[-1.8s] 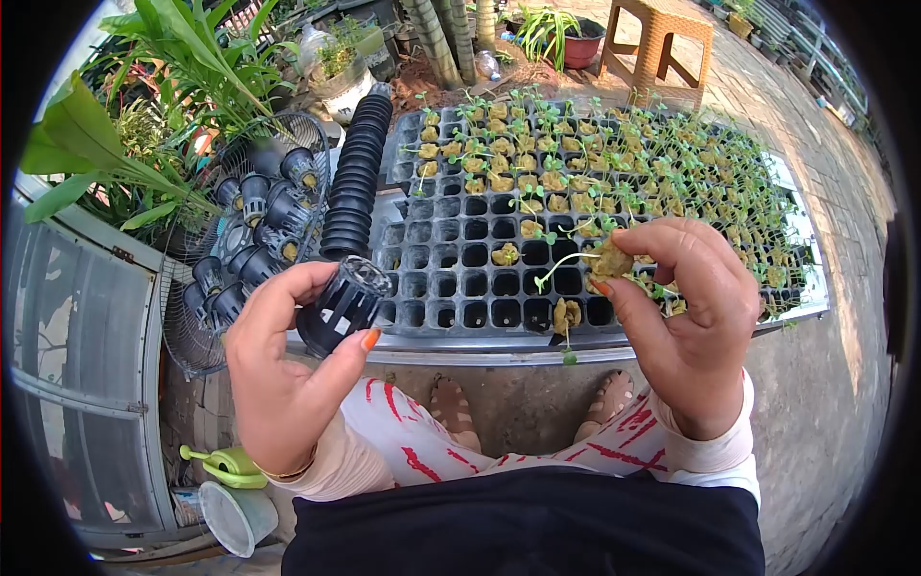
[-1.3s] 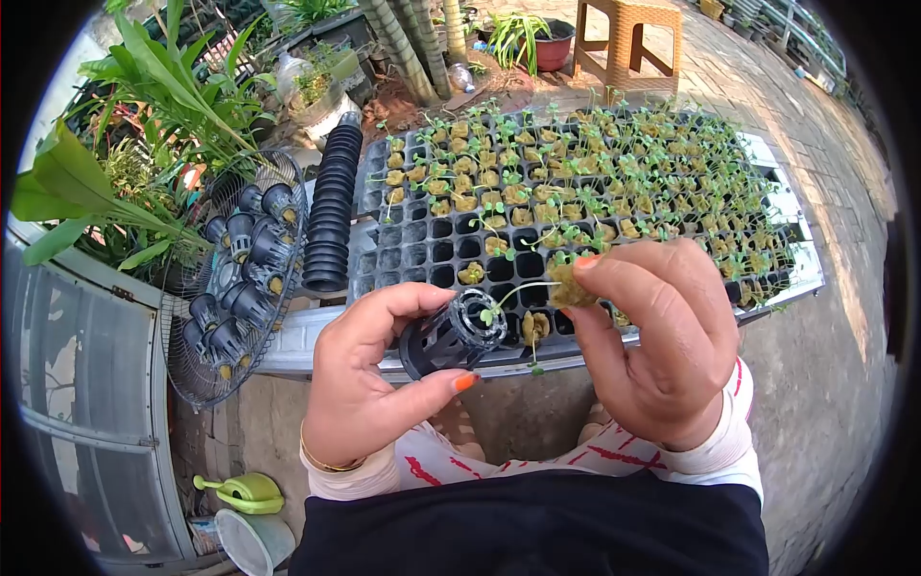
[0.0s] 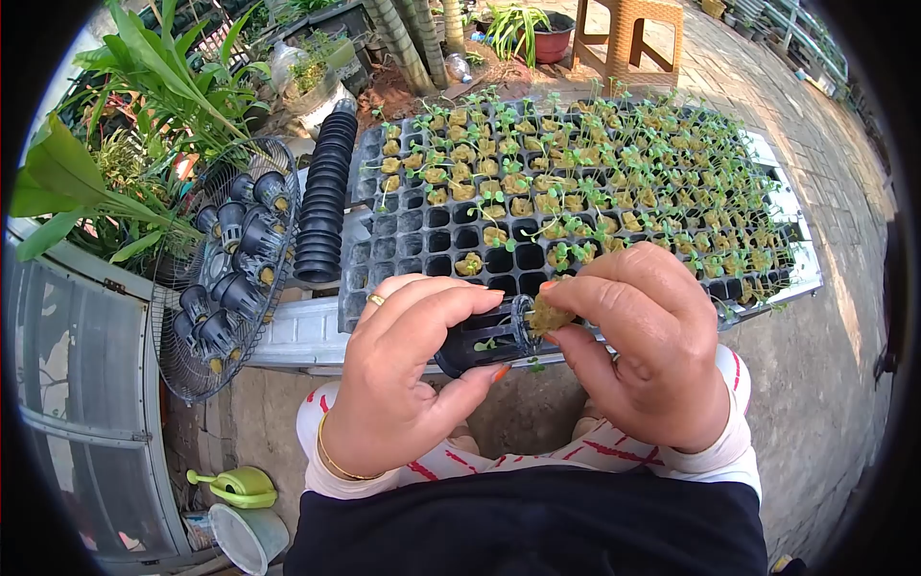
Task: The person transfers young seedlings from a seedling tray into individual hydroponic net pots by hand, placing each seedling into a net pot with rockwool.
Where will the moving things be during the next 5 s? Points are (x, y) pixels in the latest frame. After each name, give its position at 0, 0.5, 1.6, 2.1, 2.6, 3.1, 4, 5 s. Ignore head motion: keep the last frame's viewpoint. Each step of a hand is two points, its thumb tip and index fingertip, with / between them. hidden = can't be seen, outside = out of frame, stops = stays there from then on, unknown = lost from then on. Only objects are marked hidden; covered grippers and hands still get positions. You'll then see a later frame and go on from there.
black slotted net pot: (482, 337) (485, 327) (490, 309) (501, 309) (502, 311) (501, 307) (508, 296) (508, 297)
seedling in rockwool plug: (547, 314) (542, 310) (556, 295) (568, 295) (555, 300) (567, 304) (573, 286) (570, 292)
left hand: (487, 369)/(494, 300) (487, 359)/(496, 292) (498, 346)/(488, 273) (505, 353)/(498, 277) (506, 350)/(510, 275) (501, 342)/(501, 271) (508, 331)/(505, 279) (510, 328)/(493, 279)
right hand: (573, 328)/(559, 291) (571, 322)/(553, 289) (556, 320)/(561, 289) (576, 307)/(585, 285) (573, 316)/(572, 279) (580, 322)/(566, 297) (581, 339)/(589, 243) (575, 307)/(562, 237)

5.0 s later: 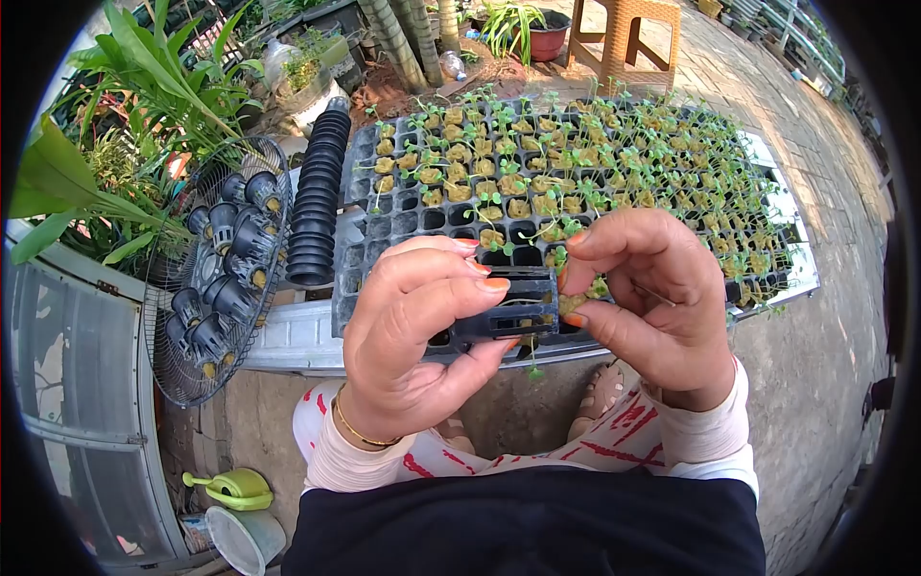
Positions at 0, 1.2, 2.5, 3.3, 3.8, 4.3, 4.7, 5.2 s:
black slotted net pot: (508, 305) (514, 310) (567, 241) (575, 246) (313, 266) (185, 245) (201, 255) (211, 263)
seedling in rockwool plug: (571, 300) (565, 292) (547, 292) (560, 293) (349, 334) (218, 260) hidden hidden
left hand: (509, 335)/(493, 288) (522, 349)/(561, 350) (533, 338)/(522, 295) (515, 325)/(514, 287) (294, 291)/(307, 237) (141, 304)/(164, 266) (132, 311)/(180, 264) (131, 310)/(165, 268)
right hand: (575, 313)/(563, 243) (586, 339)/(576, 223) (563, 303)/(573, 193) (578, 292)/(583, 186) (299, 308)/(334, 209) (182, 266)/(199, 219) (209, 278)/(219, 230) (207, 214)/(239, 162)

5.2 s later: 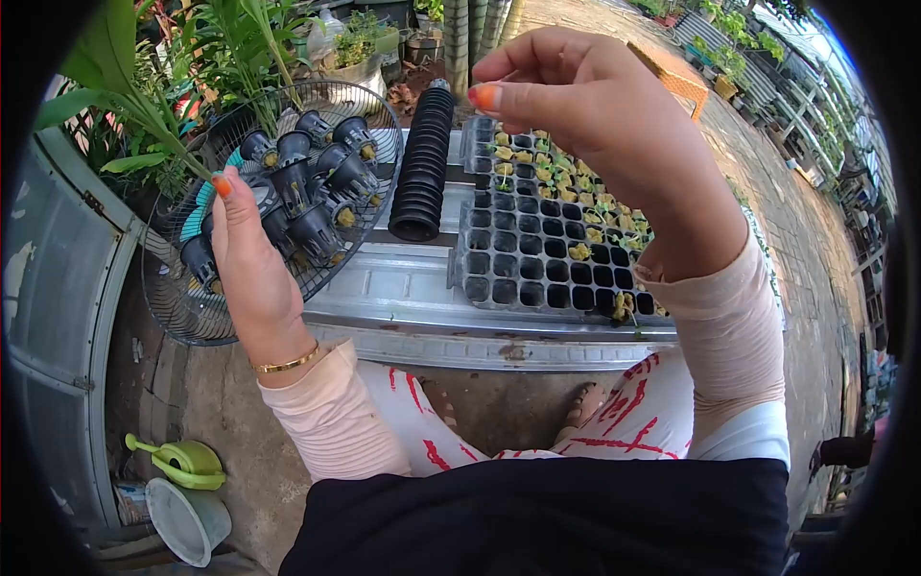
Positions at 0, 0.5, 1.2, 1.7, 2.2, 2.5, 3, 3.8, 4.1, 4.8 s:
left hand: (210, 182)/(237, 167) (573, 241)/(557, 200) (577, 277)/(583, 251) (576, 262)/(579, 231) (580, 257)/(585, 226) (581, 262)/(595, 232) (594, 292)/(609, 255) (594, 323)/(619, 286) stops
right hand: (477, 109)/(486, 87) (756, 201)/(721, 202) (736, 242)/(724, 253) (728, 251)/(710, 259) (716, 247)/(715, 251) (718, 252)/(717, 254) (734, 273)/(728, 276) (665, 311)/(671, 303) (656, 315)/(667, 303) (649, 310)/(654, 306)

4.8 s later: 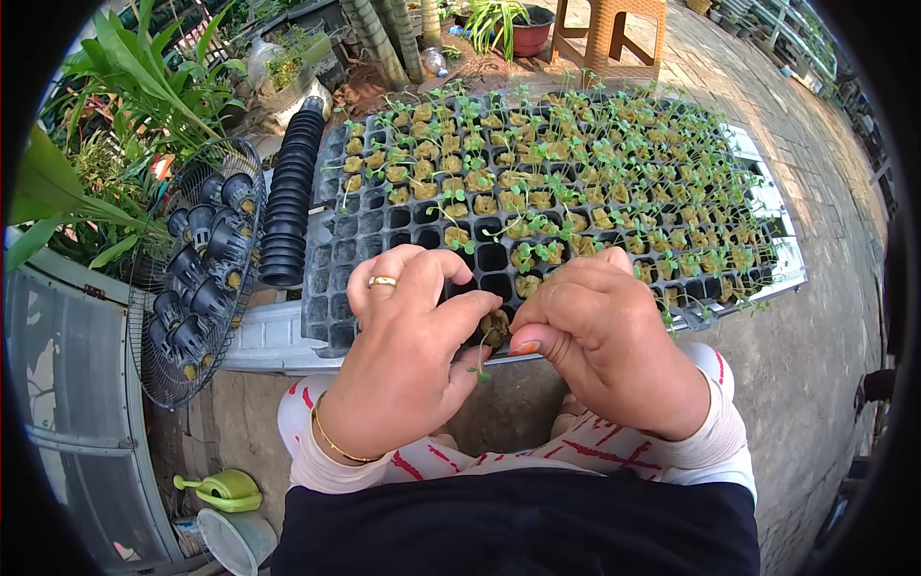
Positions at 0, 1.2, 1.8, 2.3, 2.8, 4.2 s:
seedling in rockwool plug: (495, 327) (467, 305) (479, 320) (489, 329) (478, 326) (466, 338)
left hand: (470, 353)/(489, 310) (448, 315)/(454, 273) (456, 335)/(463, 285) (466, 340)/(479, 297) (446, 340)/(458, 286) (437, 354)/(444, 301)
right hand: (523, 339)/(528, 332) (629, 340)/(612, 296) (510, 352)/(508, 305) (536, 326)/(530, 318) (544, 336)/(543, 326) (526, 411)/(543, 343)

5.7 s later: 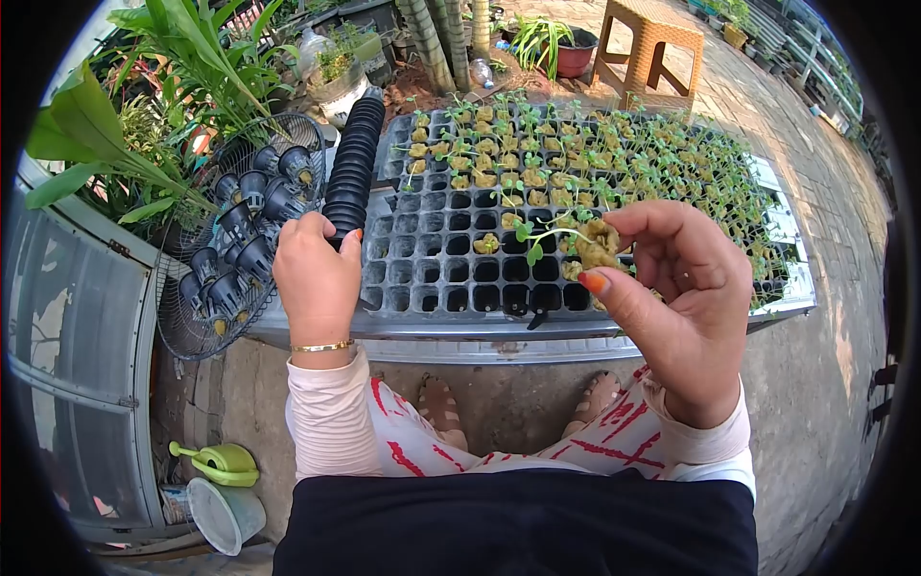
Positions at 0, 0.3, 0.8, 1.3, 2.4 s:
left hand: (351, 238)/(328, 235) (349, 243)/(326, 236) (348, 253)/(329, 235) stops

